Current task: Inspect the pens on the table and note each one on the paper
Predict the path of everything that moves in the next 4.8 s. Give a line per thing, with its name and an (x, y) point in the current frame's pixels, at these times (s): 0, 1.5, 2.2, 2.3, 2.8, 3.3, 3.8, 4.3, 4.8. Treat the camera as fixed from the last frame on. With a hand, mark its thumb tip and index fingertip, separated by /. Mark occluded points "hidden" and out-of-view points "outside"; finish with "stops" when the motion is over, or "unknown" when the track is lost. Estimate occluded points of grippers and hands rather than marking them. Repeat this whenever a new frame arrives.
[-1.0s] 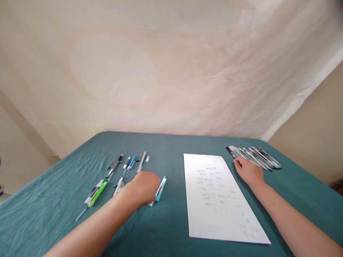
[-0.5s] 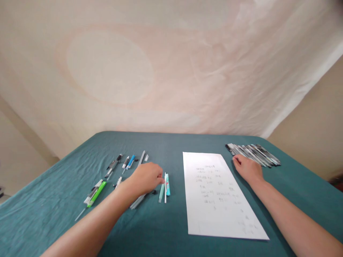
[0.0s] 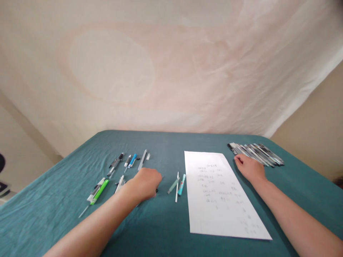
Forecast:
translucent pale green pen barrel: (173, 186) hidden (170, 171) hidden hidden hidden (177, 168) (176, 163) (178, 166)
white pen refill: (177, 187) (177, 187) (177, 187) (177, 187) (173, 187) (181, 176) (198, 178) (202, 176) (198, 176)
left hand: (154, 190)/(156, 189) (175, 176)/(175, 174) (171, 171)/(175, 166) (172, 173)/(176, 171) (175, 180)/(173, 182) (180, 170)/(179, 174) (179, 162)/(178, 156) (175, 161)/(173, 160) (179, 164)/(178, 162)
right hand: (237, 159)/(236, 160) (236, 159)/(236, 160) (236, 159)/(235, 159) (236, 159)/(236, 159) (236, 159)/(235, 159) (225, 158)/(223, 160) (197, 180)/(193, 184) (210, 185)/(203, 179) (211, 185)/(203, 180)

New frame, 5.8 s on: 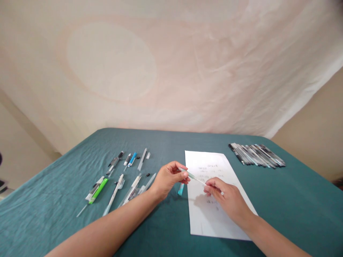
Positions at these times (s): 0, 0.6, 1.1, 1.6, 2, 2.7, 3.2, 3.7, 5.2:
translucent pale green pen barrel: (188, 173) (186, 181) (178, 170) (173, 163) (175, 166) (177, 169) (183, 178) (182, 187) (186, 176)
white pen refill: (205, 184) (200, 184) (187, 168) (181, 160) (184, 166) (187, 169) (190, 178) hidden hidden
turquoise pen top with clicker: (182, 187) (182, 187) (182, 187) (177, 181) (210, 169) (210, 170) (203, 177) (202, 184) (203, 179)
left hand: (190, 174)/(186, 171) (188, 184)/(193, 181) (181, 172)/(185, 171) (176, 165)/(179, 162) (178, 168)/(182, 166) (180, 170)/(184, 168) (187, 180)/(190, 181) (188, 182)/(189, 196) (185, 174)/(185, 177)
right hand: (207, 186)/(207, 190) (208, 186)/(207, 190) (203, 187)/(199, 188) (184, 186)/(180, 183) (215, 173)/(211, 170) (215, 175)/(209, 170) (209, 182)/(202, 177) (210, 187)/(202, 181) (209, 183)/(204, 180)

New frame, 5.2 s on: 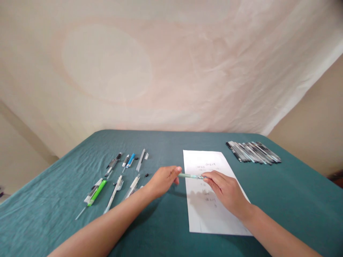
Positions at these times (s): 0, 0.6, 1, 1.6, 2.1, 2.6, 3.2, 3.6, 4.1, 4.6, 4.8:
translucent pale green pen barrel: (184, 176) (184, 174) (183, 172) (188, 174) (235, 186) (236, 188) (237, 186) (237, 187) (240, 167) (231, 154) (235, 153)
turquoise pen top with clicker: (200, 177) (201, 176) (202, 175) (209, 170) (241, 164) (242, 164) (244, 163) (246, 164) (243, 161) (249, 160) (246, 161)
left hand: (183, 173)/(183, 176) (184, 175)/(184, 178) (185, 175)/(185, 173) (186, 179)/(186, 172) (190, 194)/(193, 197) stops
right hand: (207, 181)/(202, 178) (208, 180)/(203, 177) (207, 177)/(203, 176) (213, 172)/(211, 169) (243, 153)/(246, 164) (243, 156)/(248, 165) (245, 154)/(250, 164) (246, 156)/(250, 163) (240, 153)/(240, 161) (237, 156)/(235, 155) (239, 157)/(233, 155)

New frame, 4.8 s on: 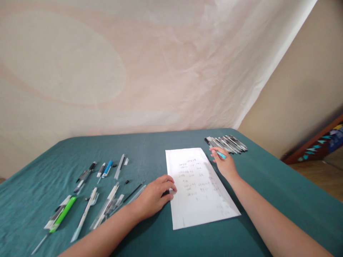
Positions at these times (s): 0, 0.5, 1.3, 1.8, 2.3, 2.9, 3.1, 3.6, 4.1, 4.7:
translucent pale green pen barrel: (212, 148) (205, 151) (190, 165) (198, 147) (187, 153) (192, 149) (193, 151) (193, 153) stops
turquoise pen top with clicker: (220, 154) (213, 158) (197, 178) (199, 157) (189, 162) (204, 151) (207, 147) (206, 149) stops
left hand: (172, 196)/(177, 195) (173, 198)/(178, 196) (175, 214)/(180, 197) (174, 222)/(180, 198) (174, 224)/(180, 198) (173, 221)/(179, 198) stops
right hand: (214, 151)/(211, 150) (207, 156)/(203, 152) (190, 177)/(185, 165) (192, 157)/(192, 147) (183, 163)/(182, 151) (192, 147)/(189, 148) (193, 148)/(191, 150) (190, 153)/(190, 155) (193, 155)/(192, 157) (193, 155)/(192, 157)

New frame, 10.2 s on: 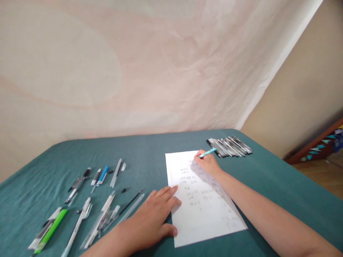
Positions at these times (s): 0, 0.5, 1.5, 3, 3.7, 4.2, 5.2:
translucent pale green pen barrel: (197, 158) (197, 157) (198, 154) (194, 199) (167, 205) (168, 202) (214, 152)
turquoise pen top with clicker: (210, 151) (210, 151) (211, 153) (182, 169) (152, 180) (153, 179) (208, 145)
right hand: (197, 158)/(196, 159) (198, 158)/(197, 160) (198, 155)/(196, 156) (186, 189)/(192, 196) (173, 218)/(174, 216) (175, 215)/(178, 212) (216, 154)/(219, 154)

